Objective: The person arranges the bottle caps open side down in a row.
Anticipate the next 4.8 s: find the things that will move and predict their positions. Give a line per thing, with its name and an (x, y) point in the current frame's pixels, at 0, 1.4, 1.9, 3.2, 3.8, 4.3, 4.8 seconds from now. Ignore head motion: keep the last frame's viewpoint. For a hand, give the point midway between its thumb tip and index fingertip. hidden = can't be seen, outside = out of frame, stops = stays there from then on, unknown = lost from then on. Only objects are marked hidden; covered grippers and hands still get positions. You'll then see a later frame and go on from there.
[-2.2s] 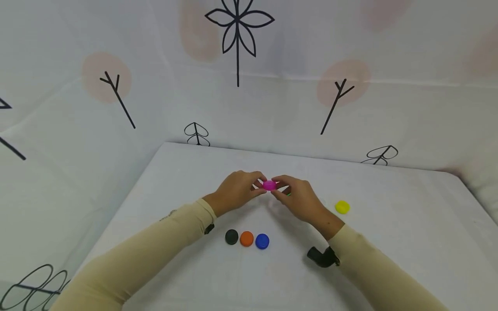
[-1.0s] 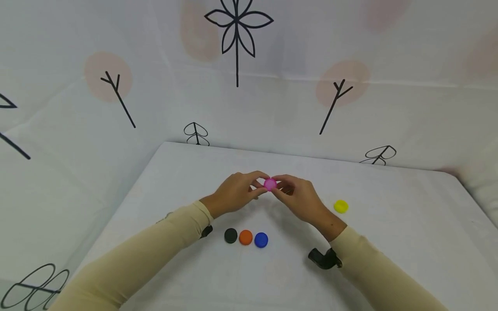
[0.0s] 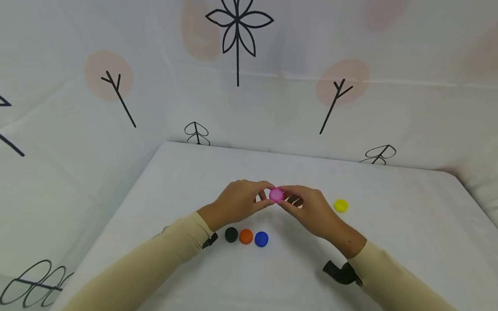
pink bottle cap: (276, 195) (278, 229) (279, 236) (277, 239) stops
left hand: (282, 198) (284, 233) (283, 239) (282, 242) (283, 237) (272, 210) (283, 195)
right hand: (284, 199) (285, 234) (286, 239) (285, 242) (289, 238) (297, 210) (301, 194)

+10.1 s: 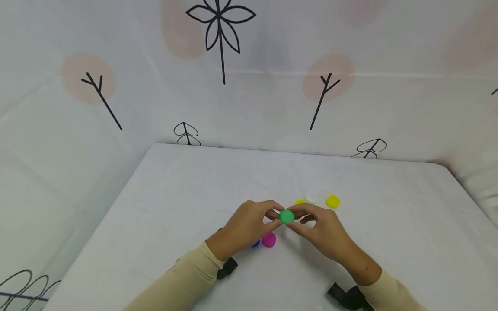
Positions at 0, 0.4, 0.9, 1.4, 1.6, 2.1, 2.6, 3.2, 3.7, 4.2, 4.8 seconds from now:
dark green bottle cap: (286, 216) (284, 223) (284, 234) (285, 237) (285, 239) (284, 240) stops
left hand: (290, 219) (290, 227) (287, 236) (288, 241) (287, 241) (286, 242) (288, 241) (289, 241) (292, 234) (306, 231) (322, 228)
right hand: (293, 219) (291, 227) (291, 237) (292, 241) (291, 242) (291, 244) (292, 244) (293, 243) (320, 215) (329, 218) (329, 220)

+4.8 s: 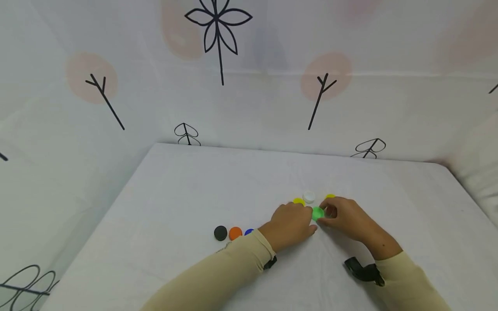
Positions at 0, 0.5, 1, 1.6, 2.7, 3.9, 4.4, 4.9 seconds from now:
light green bottle cap: (317, 213) (318, 214) (316, 213) (317, 201) (310, 195) (307, 198) (304, 210) (301, 221)
left hand: (318, 226) (320, 225) (321, 226) (319, 208) (317, 195) (314, 202) (312, 215) (307, 225)
right hand: (326, 219) (326, 219) (325, 218) (325, 204) (319, 197) (315, 203) (313, 215) (310, 226)

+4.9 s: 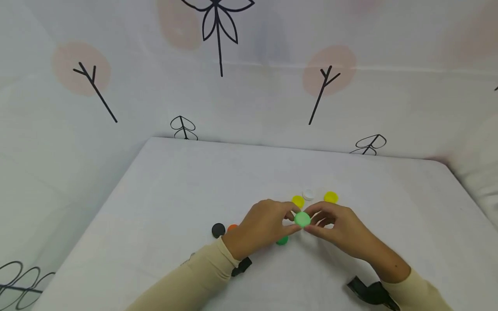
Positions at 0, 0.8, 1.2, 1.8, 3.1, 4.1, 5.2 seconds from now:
light green bottle cap: (303, 219) (297, 235) (297, 236) (297, 238) stops
left hand: (308, 223) (301, 236) (300, 239) (300, 240) (302, 231) (299, 206) (301, 208)
right hand: (312, 224) (307, 238) (307, 241) (307, 243) (311, 230) (306, 206) (305, 208)

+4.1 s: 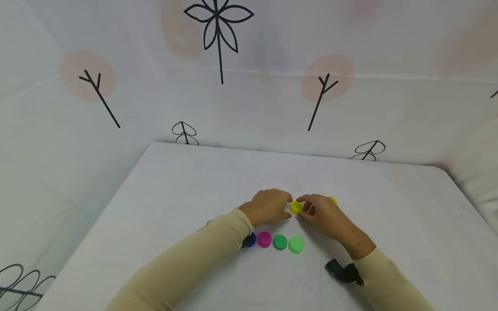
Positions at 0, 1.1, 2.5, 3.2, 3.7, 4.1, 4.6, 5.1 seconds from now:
yellow bottle cap: (296, 207) (296, 210) (296, 196) (298, 199) (299, 196) (300, 197) (303, 200) (317, 218)
left hand: (298, 210) (300, 212) (302, 203) (299, 202) (303, 199) (303, 200) (306, 204) (319, 220)
right hand: (305, 210) (304, 213) (308, 197) (303, 203) (306, 201) (307, 201) (309, 205) (323, 224)

